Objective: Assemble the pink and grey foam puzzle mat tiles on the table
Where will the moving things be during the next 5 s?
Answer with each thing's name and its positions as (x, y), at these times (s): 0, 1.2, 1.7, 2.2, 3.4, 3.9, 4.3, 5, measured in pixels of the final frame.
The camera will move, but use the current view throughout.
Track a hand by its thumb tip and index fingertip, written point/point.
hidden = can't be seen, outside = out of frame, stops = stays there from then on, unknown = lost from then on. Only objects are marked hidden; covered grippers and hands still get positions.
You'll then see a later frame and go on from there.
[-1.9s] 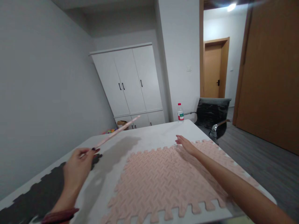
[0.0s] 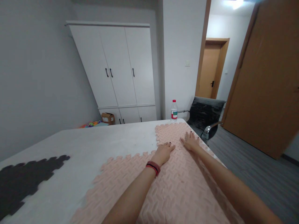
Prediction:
dark grey foam puzzle tile: (24, 180) (24, 180) hidden hidden (135, 141) (136, 141) (134, 140) (134, 140)
left hand: (172, 152)/(176, 147) (114, 166)/(114, 156) unknown
right hand: (182, 138)/(188, 133) (182, 140)/(187, 135) (182, 141)/(187, 136) (182, 141)/(186, 136) (181, 140)/(186, 135) (181, 140)/(186, 136) (181, 139)/(185, 135) (143, 145)/(148, 137)

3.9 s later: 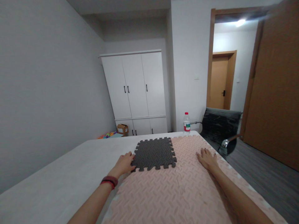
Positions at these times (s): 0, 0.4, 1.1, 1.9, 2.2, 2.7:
left hand: (138, 164)/(136, 159) (158, 160)/(157, 153) (160, 164)/(158, 154) unknown
right hand: (198, 153)/(202, 149) (198, 153)/(202, 149) (160, 156)/(164, 149) (163, 148)/(167, 143) (165, 143)/(168, 140) (162, 148)/(164, 143)

